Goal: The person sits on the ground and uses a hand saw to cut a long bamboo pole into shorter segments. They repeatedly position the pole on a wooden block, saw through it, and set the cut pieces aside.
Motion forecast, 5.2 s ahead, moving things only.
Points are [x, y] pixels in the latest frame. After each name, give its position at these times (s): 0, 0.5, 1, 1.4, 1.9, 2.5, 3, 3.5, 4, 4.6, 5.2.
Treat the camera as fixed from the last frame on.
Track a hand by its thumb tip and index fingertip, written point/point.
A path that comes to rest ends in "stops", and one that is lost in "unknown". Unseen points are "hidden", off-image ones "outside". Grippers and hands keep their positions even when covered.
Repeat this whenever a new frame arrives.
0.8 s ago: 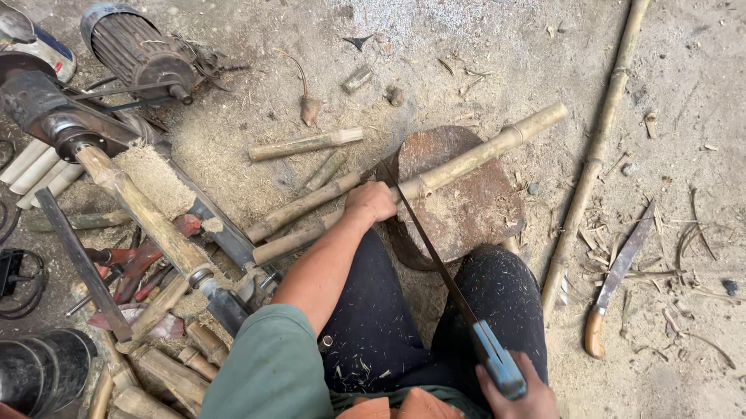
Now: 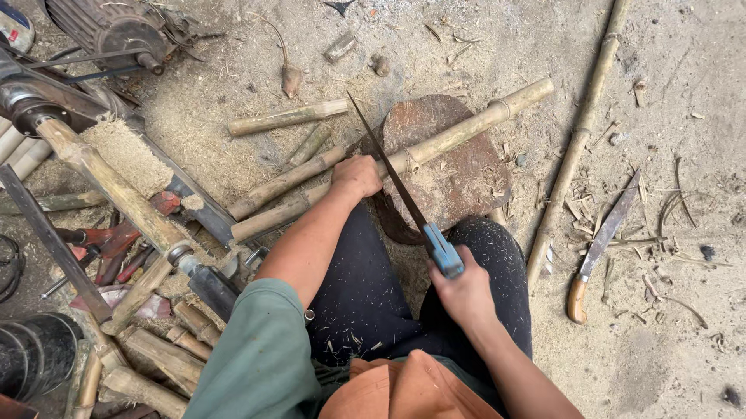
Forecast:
hand saw with blue handle: [417, 215] [411, 226] [413, 229] [436, 293] [433, 277] [431, 287] [425, 287] [390, 211] [427, 283] [437, 295] [435, 290]
long bamboo pole: [396, 163] [390, 172] [396, 171] [396, 164] [398, 165] [399, 169] [399, 172] [407, 189] [392, 168] [394, 165] [399, 162]
left hand: [373, 183]/[372, 181] [370, 186]/[369, 183] [370, 188]/[369, 184] [369, 186]/[367, 185] [373, 186]/[369, 182] [372, 191]/[368, 188] [367, 193]/[365, 193] [375, 201]/[369, 194] [367, 193]/[364, 191] stops
right hand: [433, 270]/[448, 263] [428, 286]/[445, 279] [426, 288]/[443, 281] [446, 355]/[466, 345] [442, 340]/[461, 328] [437, 353]/[456, 341] [429, 343]/[448, 328] [398, 268]/[416, 259] [435, 346]/[456, 331] [443, 358]/[463, 341] [445, 345]/[464, 328]

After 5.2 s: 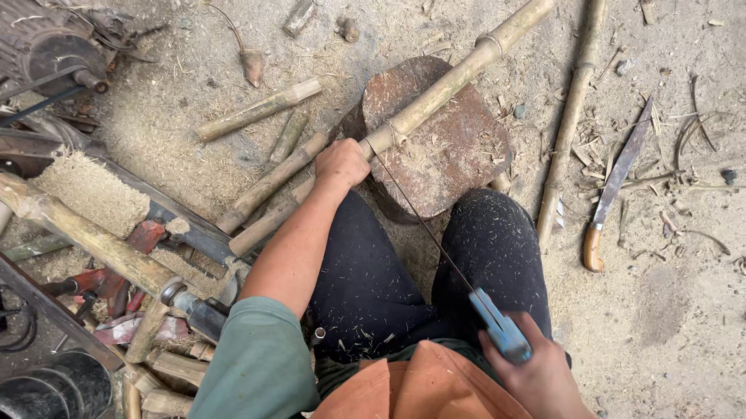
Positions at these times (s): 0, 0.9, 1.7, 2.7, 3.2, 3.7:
hand saw with blue handle: [455, 268] [424, 230] [420, 222] [379, 182] [373, 162] [394, 193]
long bamboo pole: [394, 130] [397, 134] [388, 135] [374, 151] [371, 141] [381, 141]
left hand: [363, 168]/[359, 166] [364, 170]/[361, 167] [357, 168]/[356, 166] [352, 177]/[347, 164] stops
right hand: [473, 324]/[490, 302] [451, 297]/[467, 280] [447, 275]/[462, 261] [404, 239]/[422, 227] [408, 235]/[425, 218] [419, 247]/[435, 232]

